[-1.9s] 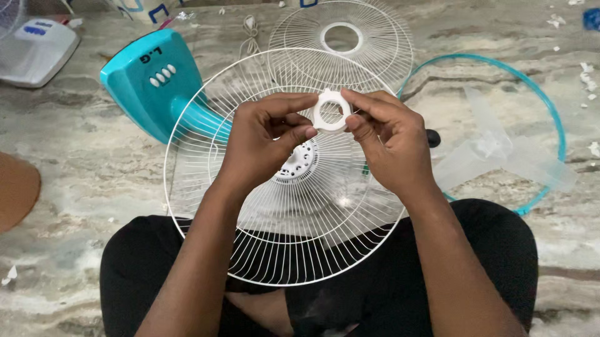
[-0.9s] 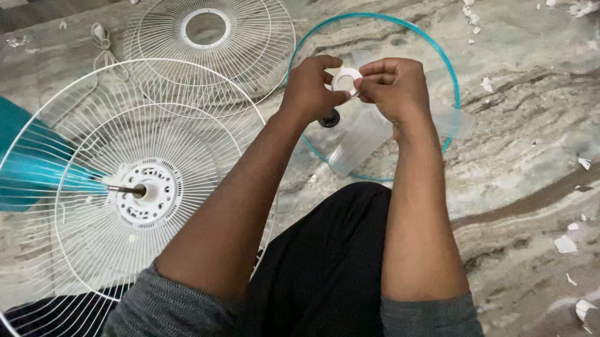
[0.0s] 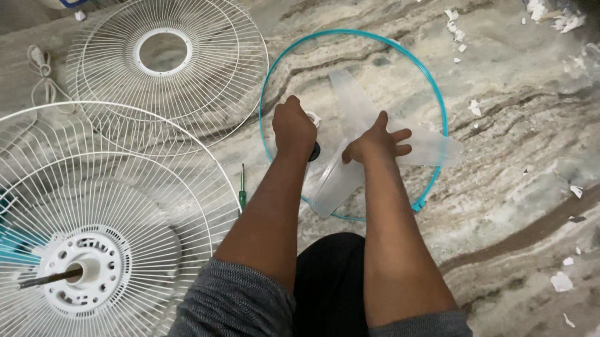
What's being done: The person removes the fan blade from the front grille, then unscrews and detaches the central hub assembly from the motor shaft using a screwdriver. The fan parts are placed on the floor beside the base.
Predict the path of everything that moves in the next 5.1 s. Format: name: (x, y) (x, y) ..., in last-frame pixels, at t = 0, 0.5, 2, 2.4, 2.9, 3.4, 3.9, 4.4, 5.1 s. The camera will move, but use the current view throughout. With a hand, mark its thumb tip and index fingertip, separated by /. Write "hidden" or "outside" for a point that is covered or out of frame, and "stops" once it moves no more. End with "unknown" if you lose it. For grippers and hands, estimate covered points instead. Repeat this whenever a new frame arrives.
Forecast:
white plastic lock nut: (311, 120) (319, 117) (321, 117) (319, 124) (317, 132) stops
translucent fan blade: (370, 139) (399, 108) (433, 95) (425, 115) stops
white wire rear grille with perforated hub: (84, 271) (84, 271) (84, 271) (84, 271) (84, 271) (84, 271) (84, 271) (84, 271) (109, 257)
left hand: (304, 114)/(299, 108) (312, 129)/(306, 116) (326, 122)/(308, 107) (221, 112)/(212, 116) (64, 219)/(64, 216) (126, 253)/(95, 227) (21, 253)/outside outside outside
right hand: (343, 161)/(388, 110) (408, 118)/(424, 84) (388, 108)/(400, 89) (278, 146)/(282, 125) (152, 237)/(148, 214) (168, 267)/(156, 233) (170, 237)/(161, 212) (255, 173)/(251, 151) (269, 166)/(274, 148)

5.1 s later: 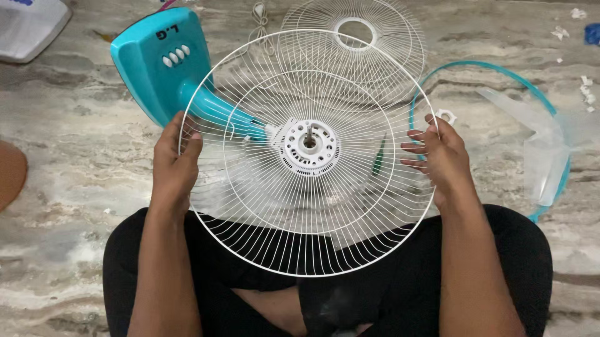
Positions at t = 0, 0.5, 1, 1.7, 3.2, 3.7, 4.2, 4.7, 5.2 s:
white wire rear grille with perforated hub: (309, 146) (307, 162) (310, 169) (343, 147) (383, 25) (363, 4) (360, 19) (366, 15) (368, 4)
left hand: (199, 133)/(185, 111) (186, 147)/(191, 130) (183, 158)/(192, 143) (179, 130)/(190, 115) (288, 68)/(262, 38) (291, 66)/(264, 42) (302, 75)/(294, 62) (289, 77)/(275, 74) (282, 100)/(282, 91)
right hand: (431, 125)/(428, 117) (425, 140)/(419, 129) (432, 154)/(425, 140) (501, 138)/(471, 120) (479, 68)/(450, 66) (416, 69)/(418, 57) (402, 87)/(403, 81) (396, 88)/(432, 76) (339, 134)/(369, 89)

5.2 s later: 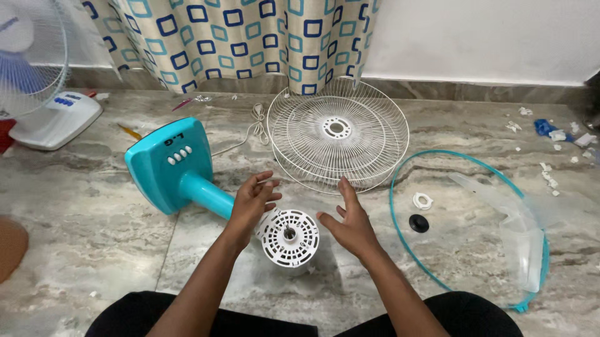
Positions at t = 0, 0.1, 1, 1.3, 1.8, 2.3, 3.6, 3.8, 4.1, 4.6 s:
teal fan base with motor: (197, 188) (197, 188) (200, 187) (192, 203) (183, 233) (195, 230) (190, 224) (190, 222) (194, 222) (189, 222)
green screwdriver: (364, 236) (364, 236) (364, 236) (364, 236) (364, 236) (367, 224) (362, 195) (349, 202) stops
left hand: (270, 183)/(271, 173) (269, 189)/(270, 180) (254, 230)/(262, 208) (257, 234)/(259, 214) (261, 251)/(259, 227) (319, 274)/(309, 203) (324, 266)/(317, 203) (326, 269)/(321, 204) (324, 262)/(321, 209) (324, 265)/(321, 227)
right hand: (318, 213)/(344, 174) (308, 226)/(334, 183) (278, 268)/(320, 208) (291, 263)/(313, 204) (305, 280)/(311, 210) (354, 225)/(359, 210) (354, 185)/(357, 183) (341, 207)/(347, 198) (340, 207)/(345, 199) (336, 211)/(338, 201)

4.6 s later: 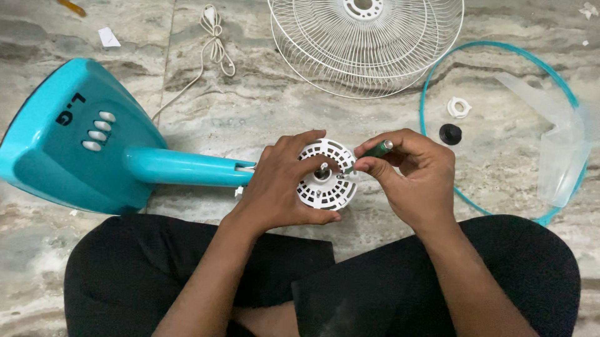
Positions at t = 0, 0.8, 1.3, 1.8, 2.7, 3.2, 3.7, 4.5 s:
green screwdriver: (371, 154) (366, 160) (360, 170) (358, 163) (359, 167) (359, 159) (352, 165) (350, 169)
left hand: (336, 223)/(333, 176) (332, 223)/(333, 179) (336, 221)/(331, 168) (343, 185)/(342, 172) (350, 186)/(349, 172) (351, 184)/(342, 172) (347, 183)/(346, 171) (338, 179)/(346, 168)
right hand: (358, 161)/(362, 146) (346, 169)/(353, 156) (365, 176)/(339, 167) (349, 183)/(352, 145) (355, 173)/(352, 148) (358, 163)/(357, 144) (350, 172)/(354, 154) (349, 172)/(354, 154)

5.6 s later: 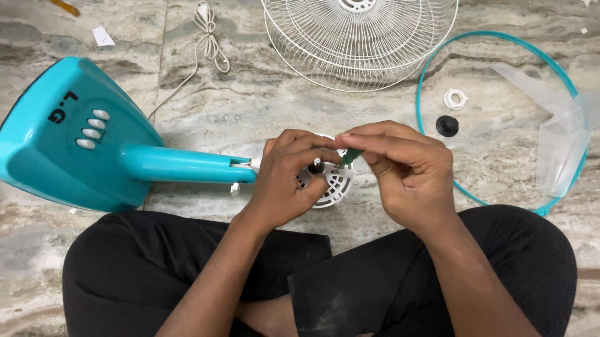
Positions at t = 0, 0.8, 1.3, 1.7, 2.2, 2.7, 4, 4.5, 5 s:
green screwdriver: (350, 156) (353, 155) (356, 152) (360, 150) (361, 149) (365, 148) stops
left hand: (319, 181)/(338, 164) (334, 181)/(337, 170) (332, 179)/(334, 169) (330, 179)/(332, 174) (335, 181)/(331, 175) (334, 177)/(330, 172) (329, 180)/(333, 175) (339, 181)/(331, 173) (333, 182)/(337, 175)
right hand: (359, 149)/(344, 141) (362, 148)/(339, 136) (356, 153)/(345, 128) (364, 150)/(354, 127) (363, 148)/(361, 125) (363, 146)/(366, 121) (364, 145)/(369, 120) stops

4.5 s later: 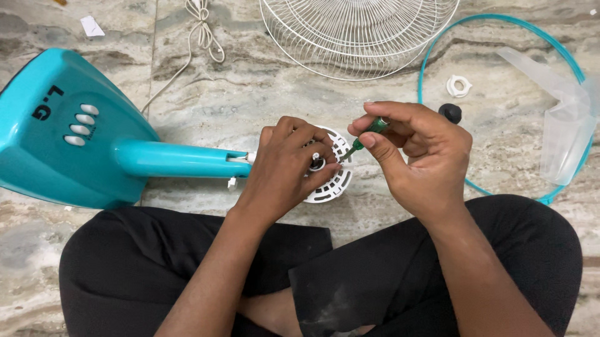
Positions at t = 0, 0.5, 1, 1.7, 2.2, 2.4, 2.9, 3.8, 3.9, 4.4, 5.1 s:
green screwdriver: (364, 139) (366, 138) (368, 137) (369, 137) (370, 137) (370, 138) (370, 137) (370, 137) (370, 137) (374, 134) (365, 153)
left hand: (339, 173)/(330, 166) (333, 174)/(337, 167) (341, 177)/(332, 164) (337, 173)/(334, 168) (337, 177)/(338, 161) (332, 178)/(339, 168) (338, 175)/(332, 168) (338, 173)/(334, 165) (338, 171)/(332, 161) (329, 173)/(329, 167) (330, 164)/(332, 154)
right hand: (363, 135)/(367, 109) (366, 131)/(371, 106) (367, 131)/(373, 106) (368, 129)/(374, 104) (370, 128)/(376, 105) (369, 129)/(375, 104) (371, 128)/(377, 105) (371, 127)/(377, 104) (370, 128)/(376, 104) (378, 122)/(385, 100) (339, 174)/(340, 156)

